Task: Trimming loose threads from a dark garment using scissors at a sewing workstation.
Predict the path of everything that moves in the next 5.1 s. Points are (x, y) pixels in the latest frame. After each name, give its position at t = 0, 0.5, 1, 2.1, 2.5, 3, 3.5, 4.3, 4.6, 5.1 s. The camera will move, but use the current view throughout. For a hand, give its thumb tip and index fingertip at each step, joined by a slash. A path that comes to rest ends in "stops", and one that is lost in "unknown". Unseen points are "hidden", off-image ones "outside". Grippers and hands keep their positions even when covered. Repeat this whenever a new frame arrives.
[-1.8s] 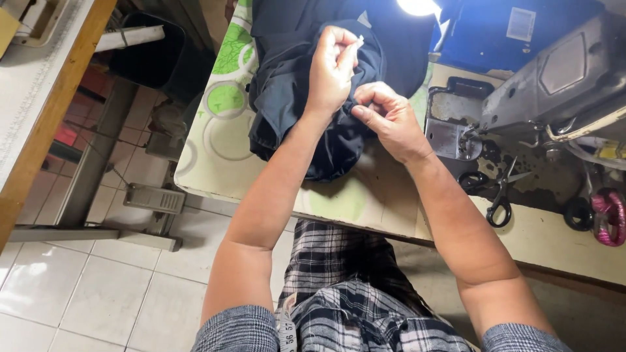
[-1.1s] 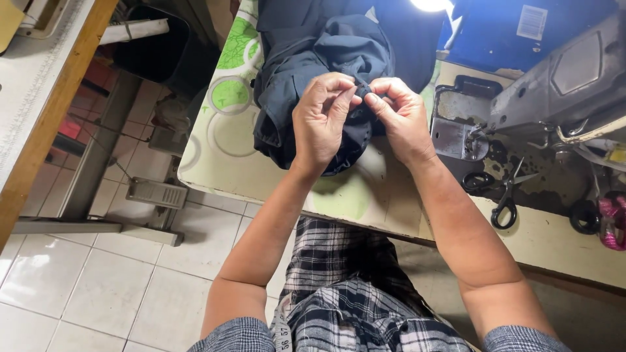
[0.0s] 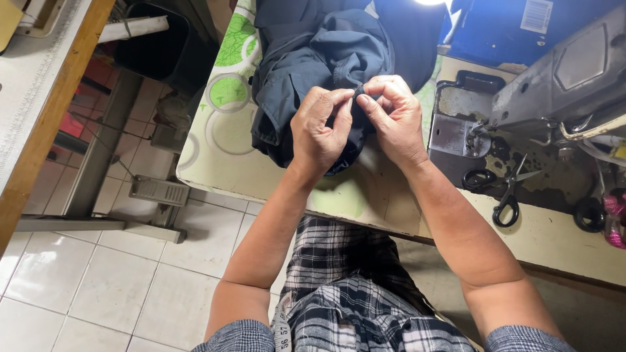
small white seam ripper: hidden hidden hidden (318, 74) (330, 70) hidden hidden hidden hidden hidden
left hand: (347, 99)/(353, 92) (347, 100)/(355, 94) (350, 103)/(358, 96) (320, 90)/(335, 83) (347, 83)/(338, 87) (343, 80)/(336, 84) (342, 103)/(339, 86) (342, 106)/(348, 99) (342, 110)/(347, 99) (342, 112)/(349, 100)

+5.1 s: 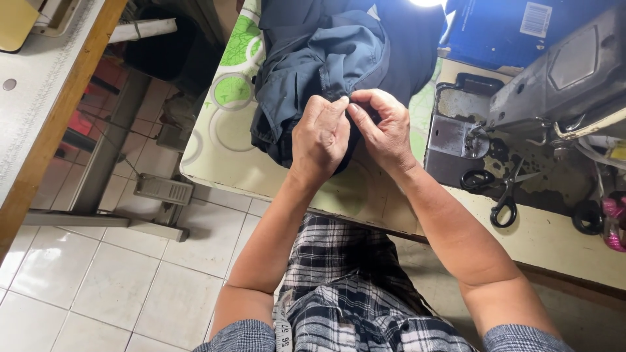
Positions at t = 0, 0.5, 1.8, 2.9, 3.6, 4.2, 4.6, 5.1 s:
dark navy garment: (335, 68) (333, 69) (334, 68) (334, 68) (345, 59) (334, 40) (335, 45) (332, 47)
small white seam ripper: hidden hidden hidden (314, 91) (313, 30) (345, 49) hidden hidden
left hand: (341, 110)/(347, 99) (336, 109)/(344, 99) (350, 88)/(332, 99) (333, 97)/(325, 109) (325, 41)/(332, 34) (342, 59)/(341, 37) (350, 64)/(350, 55) (351, 68)/(353, 63)
right hand: (350, 102)/(350, 98) (358, 96)/(356, 91) (369, 93)/(364, 92) (355, 100)/(354, 100) (371, 68)/(371, 63) (363, 61)/(366, 62) (366, 68)/(366, 65) (364, 71)/(363, 66)

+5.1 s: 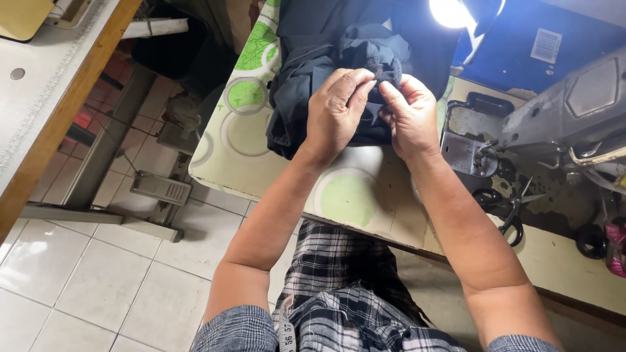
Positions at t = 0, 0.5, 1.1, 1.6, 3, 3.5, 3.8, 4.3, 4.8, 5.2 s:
dark navy garment: (352, 59) (353, 62) (354, 61) (356, 61) (365, 64) (355, 61) stops
left hand: (371, 81)/(374, 76) (371, 85)/(377, 80) (370, 90)/(377, 86) (373, 90)/(379, 86) (356, 44)/(358, 48) (376, 90)/(379, 80) (367, 90)/(374, 81) (365, 97)/(374, 89) (367, 100)/(378, 89) (369, 105)/(379, 93)
right hand: (381, 84)/(380, 79) (381, 84)/(380, 80) (380, 83)/(380, 83) (380, 84)/(380, 84) (380, 88)/(384, 89) (382, 87)/(383, 84) (383, 86)/(382, 87) (379, 88)/(379, 89) (373, 87)/(378, 90) (374, 89)/(376, 94)

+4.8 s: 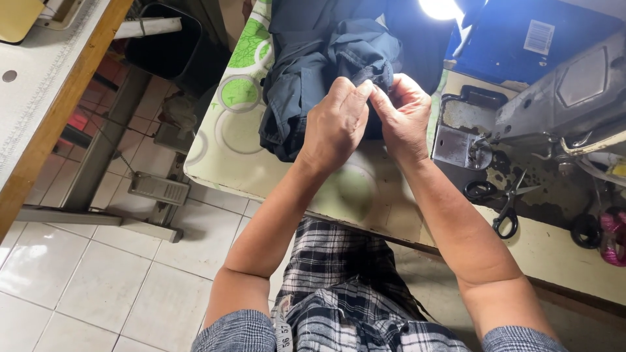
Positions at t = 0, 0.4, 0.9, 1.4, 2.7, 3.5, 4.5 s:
dark navy garment: (346, 63) (349, 61) (360, 58) (362, 58) (352, 49) (355, 45) (357, 47)
left hand: (360, 95)/(371, 84) (362, 100)/(371, 88) (352, 78)/(356, 67) (357, 67)/(352, 75) (380, 69)/(373, 86) (384, 74)/(387, 63) (379, 78)/(385, 68)
right hand: (366, 82)/(371, 85) (367, 85)/(370, 89) (371, 84)/(374, 84) (373, 86)/(377, 86) (387, 76)/(391, 45) (397, 70)/(400, 61) (392, 72)/(396, 63)

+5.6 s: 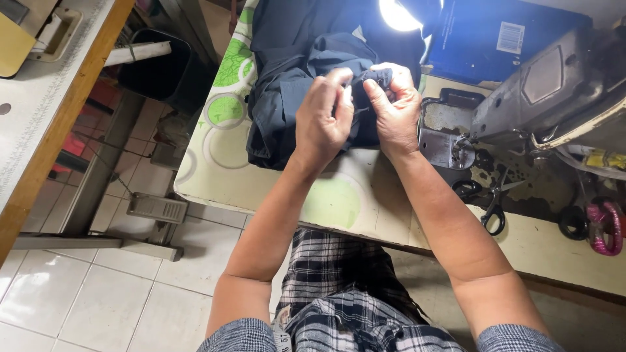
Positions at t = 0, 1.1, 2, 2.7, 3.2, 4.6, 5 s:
dark navy garment: (329, 61) (329, 59) (332, 75) (334, 70) (330, 63) (327, 68) (327, 69)
small white seam ripper: hidden hidden (320, 85) (310, 73) hidden hidden hidden
left hand: (346, 89)/(347, 72) (342, 82)/(345, 73) (315, 78)/(317, 70) (312, 85)/(307, 70) (358, 90)/(357, 77) (347, 92)/(354, 78) (349, 96)/(357, 81)
right hand: (367, 80)/(370, 72) (358, 87)/(359, 75) (381, 77)/(382, 74) (373, 82)/(377, 82) (361, 85)/(365, 84) (356, 86)/(358, 84) (355, 88)/(359, 86)

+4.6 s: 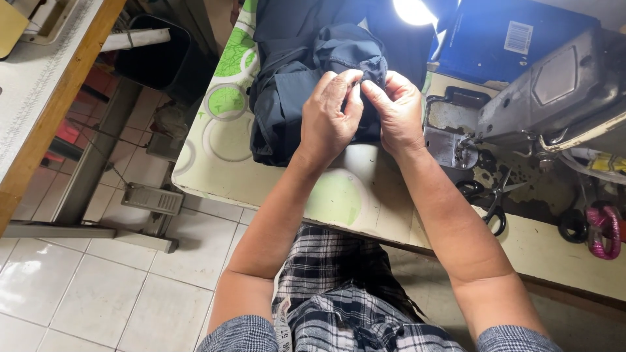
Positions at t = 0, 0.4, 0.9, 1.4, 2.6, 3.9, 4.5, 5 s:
dark navy garment: (335, 61) (334, 61) (335, 59) (341, 53) (336, 66) (337, 67) (339, 72) (342, 72)
small white seam ripper: hidden hidden hidden (335, 60) (316, 60) hidden hidden hidden
left hand: (354, 86)/(362, 72) (356, 90)/(365, 75) (358, 87)/(366, 75) (338, 82)/(346, 61) (323, 72)/(326, 69) (324, 71)/(329, 66) (333, 74)/(339, 69) (342, 76)/(349, 76)
right hand: (362, 80)/(365, 78) (361, 82)/(366, 80) (362, 81)/(365, 79) (364, 81)/(365, 75) (387, 72)/(384, 75) (310, 144)/(316, 108) (379, 74)/(378, 78) (365, 83)/(388, 59)

